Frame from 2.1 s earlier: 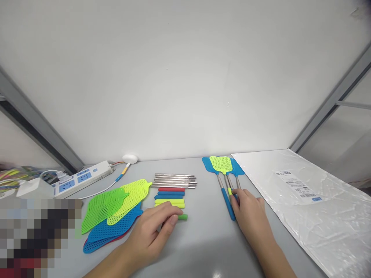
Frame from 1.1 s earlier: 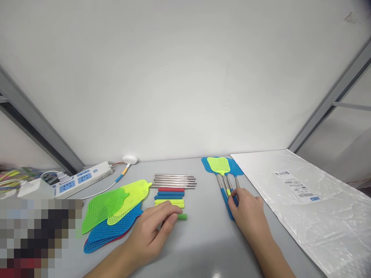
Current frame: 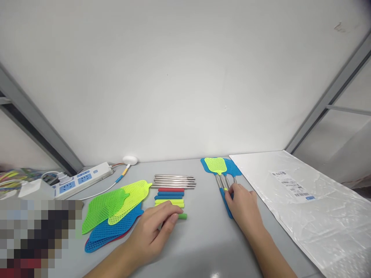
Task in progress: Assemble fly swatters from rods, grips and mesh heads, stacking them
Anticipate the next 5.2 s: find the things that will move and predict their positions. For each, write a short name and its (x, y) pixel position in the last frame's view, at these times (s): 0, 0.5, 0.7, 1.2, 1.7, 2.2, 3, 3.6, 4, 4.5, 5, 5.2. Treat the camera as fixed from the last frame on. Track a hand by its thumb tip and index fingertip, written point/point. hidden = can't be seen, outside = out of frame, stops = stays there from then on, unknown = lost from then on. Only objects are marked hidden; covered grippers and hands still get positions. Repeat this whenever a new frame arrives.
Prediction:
telescopic metal rod: (174, 175) (174, 175) (174, 175) (174, 175) (174, 175) (174, 175) (172, 177) (177, 169) (180, 212) (183, 214) (192, 203) (192, 202)
yellow handle grip: (170, 205) (170, 205) (170, 205) (170, 205) (170, 205) (170, 205) (170, 205) (170, 205) (170, 205) (170, 205) (176, 197) (177, 194)
yellow mesh swatter head: (129, 200) (129, 200) (129, 200) (129, 200) (129, 200) (129, 200) (129, 200) (129, 200) (129, 200) (132, 196) (128, 194) (115, 192)
left hand: (173, 218)/(181, 216) (176, 223)/(183, 220) (175, 223)/(183, 220) (173, 217)/(180, 214) (164, 200)/(170, 200) (167, 207)/(171, 209) (158, 211)/(157, 216) (165, 211)/(161, 214) (165, 208)/(161, 210) (150, 190)/(149, 185) (149, 183)/(147, 186) (134, 173)/(134, 178)
right hand: (229, 189)/(230, 197) (227, 190)/(227, 195) (226, 193)/(227, 200) (226, 197)/(228, 204) (228, 193)/(229, 196) (225, 192)/(228, 193) (177, 175)/(180, 178) (180, 175)/(184, 178) (187, 211)/(184, 207) (192, 212)/(188, 209) (196, 201)/(192, 199) (195, 200)/(193, 198)

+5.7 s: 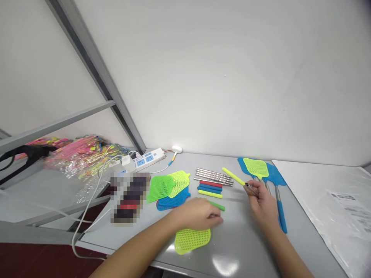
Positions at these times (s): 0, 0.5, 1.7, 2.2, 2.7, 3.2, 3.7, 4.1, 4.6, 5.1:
telescopic metal rod: (253, 188) (260, 222) (248, 216) (240, 219) (237, 219) (237, 220) (237, 220) (237, 220) (237, 221) (237, 228)
yellow handle grip: (234, 177) (245, 202) (215, 199) (212, 200) (211, 202) (211, 202) (210, 203) (211, 202) (211, 203) (222, 218)
yellow mesh swatter head: (192, 236) (204, 231) stops
left hand: (221, 218)/(214, 222) (227, 219)/(227, 209) (218, 197)/(211, 204) (213, 191)/(202, 200) (211, 195)/(203, 203) (211, 196)/(203, 204) (211, 197)/(203, 204) (211, 197)/(203, 204) (212, 196)/(203, 203) (226, 212)/(225, 219)
right hand: (249, 191)/(246, 184) (260, 219)/(259, 213) (250, 223)/(248, 219) (247, 227)/(244, 229) (245, 228)/(243, 227) (247, 229)/(244, 225) (246, 228)/(242, 224) (248, 229)/(245, 223) (247, 230)/(245, 225) (239, 231)/(235, 226)

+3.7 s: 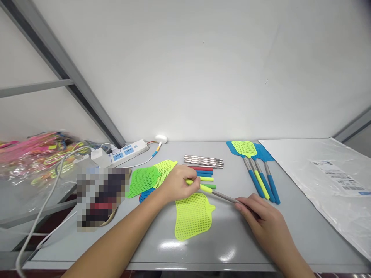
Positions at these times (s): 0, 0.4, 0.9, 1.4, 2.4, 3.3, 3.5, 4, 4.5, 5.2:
telescopic metal rod: (229, 198) (229, 199) (229, 199) (229, 206) (217, 199) (212, 180) (204, 159) (205, 168) (191, 156) (209, 174)
yellow handle grip: (199, 186) (199, 186) (200, 187) (213, 200) (195, 192) (196, 181) (181, 170) (181, 171) (182, 172) (196, 184)
yellow mesh swatter head: (194, 215) (194, 215) (194, 215) (194, 215) (194, 215) (194, 215) (194, 215) (193, 224) (231, 177) (256, 155)
left hand: (199, 179)/(190, 189) (199, 179)/(191, 189) (200, 178)/(191, 188) (217, 192)/(216, 200) (175, 155)/(205, 172) (211, 186)/(204, 182) (194, 167)/(195, 166) (198, 176)/(203, 171) (190, 166)/(193, 163) (205, 182)/(209, 181)
right hand: (239, 207)/(236, 204) (241, 207)/(238, 202) (240, 208)/(238, 204) (232, 211)/(228, 207) (227, 204)/(231, 213) (216, 182)/(216, 179) (221, 179)/(228, 159) (192, 254)/(183, 205) (235, 180)/(234, 186) (247, 160)/(249, 170)

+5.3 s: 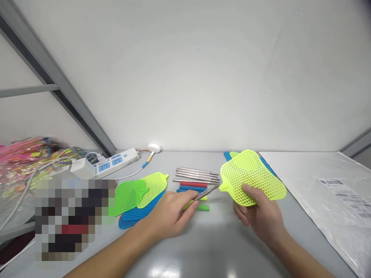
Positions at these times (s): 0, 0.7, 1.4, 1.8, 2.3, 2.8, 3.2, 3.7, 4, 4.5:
telescopic metal rod: (203, 195) (205, 198) (204, 197) (205, 199) (204, 195) (206, 201) (206, 204) (205, 209) (206, 206) (216, 218)
yellow mesh swatter head: (252, 178) (255, 179) (252, 175) (254, 177) (250, 175) (252, 175) (250, 175) (255, 183) (259, 185) (252, 183)
left hand: (196, 206)/(202, 203) (196, 209)/(202, 206) (194, 206)/(198, 203) (196, 207)/(197, 207) (196, 203)/(196, 201) (200, 209)/(203, 213) (200, 206)/(204, 224) (204, 214)/(204, 226) (202, 215)/(204, 219) (217, 220)/(221, 231)
right hand: (243, 184)/(244, 198) (245, 184)/(244, 197) (239, 182)/(239, 202) (232, 185)/(237, 205) (233, 182)/(233, 189) (232, 186)/(237, 198) (231, 185)/(232, 196) (229, 195)/(233, 211) (228, 196)/(233, 214) (219, 200)/(226, 216)

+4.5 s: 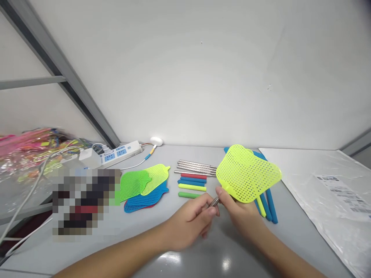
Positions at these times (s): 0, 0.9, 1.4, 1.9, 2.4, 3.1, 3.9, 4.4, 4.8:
telescopic metal rod: (213, 204) (212, 210) (210, 203) (229, 185) (247, 178) (271, 182) (275, 175) (274, 167) (277, 202)
yellow handle grip: hidden (183, 246) (177, 234) hidden hidden hidden (144, 170) (142, 167) (148, 170)
yellow mesh swatter head: (248, 174) (252, 167) (255, 169) (307, 157) outside outside outside outside hidden
left hand: (214, 206)/(216, 216) (218, 197)/(219, 215) (219, 197)/(213, 213) (210, 197)/(205, 207) (201, 185)/(189, 189) (206, 191)/(193, 192) (182, 167)/(170, 173) (177, 163)/(170, 171) (201, 186)/(192, 187)
right hand: (216, 188)/(222, 203) (225, 183)/(231, 197) (221, 186)/(229, 206) (242, 170)/(250, 189) (248, 165)/(253, 186) (239, 168)/(246, 189) (259, 160)/(269, 180) (272, 155)/(275, 174) (220, 182)/(231, 202)

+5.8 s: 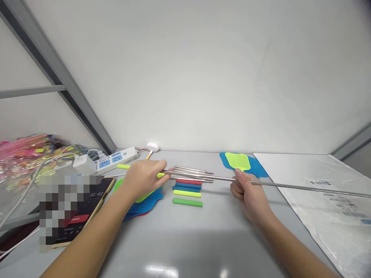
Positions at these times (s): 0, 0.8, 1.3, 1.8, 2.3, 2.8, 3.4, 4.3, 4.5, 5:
telescopic metal rod: (267, 184) (270, 177) (270, 184) (274, 176) (284, 184) (287, 191) (273, 187) (269, 193) (271, 191) (233, 176)
yellow handle grip: (140, 171) (147, 174) (153, 186) (161, 178) (175, 190) (173, 186) (157, 177) (180, 193) (174, 188) (153, 173)
yellow mesh swatter head: hidden hidden hidden hidden hidden hidden outside (360, 189) (362, 189) (333, 184)
left hand: (167, 171)/(158, 174) (176, 175)/(170, 180) (191, 186)/(182, 189) (172, 167)/(174, 178) (182, 192)/(191, 187) (190, 188)/(187, 186) (166, 169)/(157, 183) (195, 193)/(190, 198) (188, 186)/(180, 194) (161, 165)/(152, 179)
right hand: (238, 169)/(248, 187) (264, 165)/(268, 184) (240, 170)/(241, 187) (255, 164)/(260, 182) (237, 173)/(239, 190) (229, 174)/(232, 192) (240, 169)/(242, 188) (220, 178)/(226, 198) (231, 175)/(238, 196) (254, 161)/(256, 179)

